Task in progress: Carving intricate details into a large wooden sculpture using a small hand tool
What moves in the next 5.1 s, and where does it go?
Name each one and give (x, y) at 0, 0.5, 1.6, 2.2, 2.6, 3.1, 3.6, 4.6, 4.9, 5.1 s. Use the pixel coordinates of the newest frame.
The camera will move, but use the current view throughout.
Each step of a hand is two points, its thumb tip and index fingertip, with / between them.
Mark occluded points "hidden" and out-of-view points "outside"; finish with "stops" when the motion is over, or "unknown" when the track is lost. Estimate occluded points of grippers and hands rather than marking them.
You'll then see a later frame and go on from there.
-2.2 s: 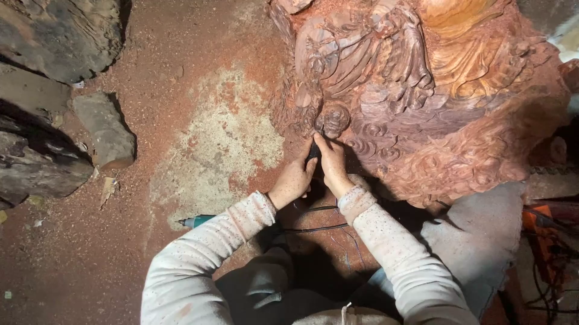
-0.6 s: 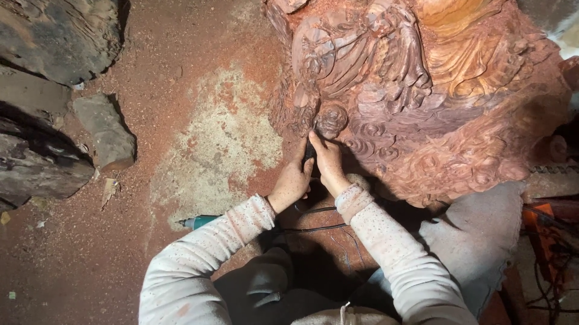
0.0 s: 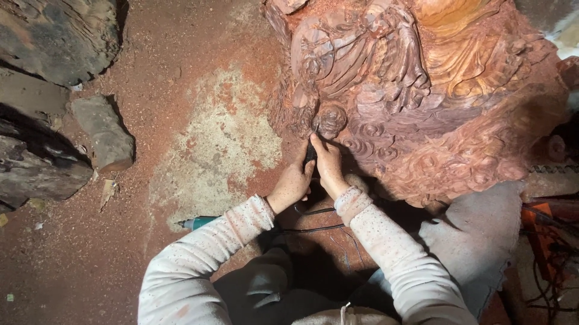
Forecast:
black rotary carving tool: (310, 156) (305, 169) (327, 189) (330, 182) (330, 184) (328, 182) (327, 181) (331, 184) stops
left hand: (313, 163)/(308, 144) (307, 178)/(302, 154) (332, 193)/(316, 168) (335, 185)/(319, 165) (333, 188)/(318, 165) (333, 186)/(317, 160) (334, 184)/(317, 162) stops
right hand: (310, 134)/(306, 142) (307, 146)/(305, 153) (316, 165)/(326, 175) (314, 159)/(327, 166) (319, 160)/(328, 168) (320, 158)/(328, 166) (312, 159)/(325, 166) (322, 157)/(326, 165) stops

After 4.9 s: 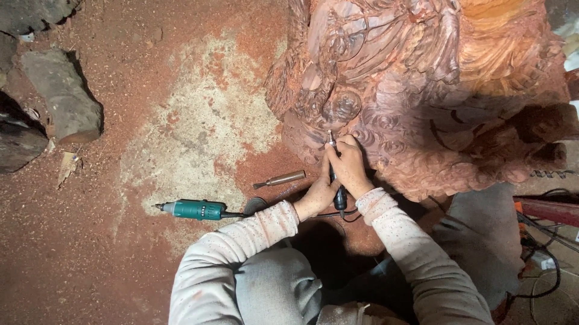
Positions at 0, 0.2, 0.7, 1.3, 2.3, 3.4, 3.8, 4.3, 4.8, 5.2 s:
black rotary carving tool: (337, 175) (334, 175) (335, 183) (333, 179) (339, 175) (341, 172) (342, 173) (324, 167) (303, 150) (302, 147)
left hand: (343, 174)/(326, 151) (339, 175)/(321, 154) (343, 189)/(343, 178) (344, 177)/(340, 180) (348, 174)/(345, 172) (347, 177)/(348, 172) (349, 172)/(351, 172) (332, 173)/(329, 174) (312, 159)/(302, 153) (316, 152)/(308, 142)
right hand: (327, 147)/(331, 153) (324, 147)/(330, 155) (324, 150)/(319, 151) (318, 148)/(320, 159) (331, 145)/(333, 158) (327, 149)/(334, 154) (327, 148)/(334, 154) (327, 147)/(332, 156) (316, 131)/(313, 135) (318, 129)/(314, 135)

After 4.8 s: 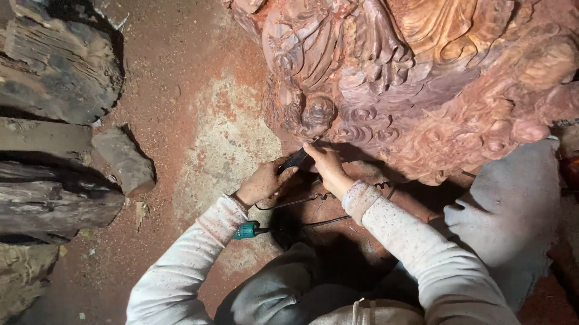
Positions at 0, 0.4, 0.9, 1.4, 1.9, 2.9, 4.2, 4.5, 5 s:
black rotary carving tool: (293, 162) (291, 160) (293, 160) (310, 179) (313, 161) (314, 160) (314, 160) (312, 162) (310, 164)
left hand: (298, 169)/(293, 164) (299, 162)/(295, 153) (300, 165)/(296, 155) (310, 183)/(314, 181) (313, 167)/(311, 160) (312, 167)/(314, 148) stops
right hand: (302, 141)/(305, 144) (301, 139)/(306, 143) (305, 140)/(308, 145) (311, 162)/(309, 169) (318, 141)/(318, 146) (315, 137)/(316, 135) (314, 139)/(315, 140) stops

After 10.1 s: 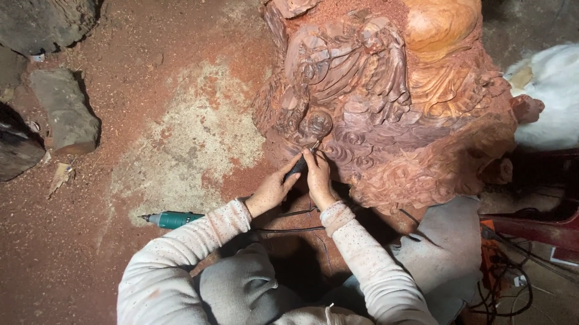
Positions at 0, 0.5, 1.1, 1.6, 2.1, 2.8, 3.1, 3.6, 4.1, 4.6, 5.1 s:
black rotary carving tool: (297, 168) (303, 173) (321, 180) (322, 182) (324, 180) (323, 182) (323, 181) stops
left hand: (298, 176)/(302, 158) (303, 185)/(305, 159) (326, 187)/(318, 159) (328, 187)/(319, 159) (331, 182)/(320, 152) (329, 189)/(318, 162) (330, 184)/(320, 155) stops
right hand: (305, 150)/(301, 154) (307, 152)/(305, 159) (320, 154)/(322, 167) (321, 155)/(323, 167) (322, 154)/(324, 167) (320, 156)/(322, 168) (322, 155)/(324, 167) (320, 154)/(322, 165) stops

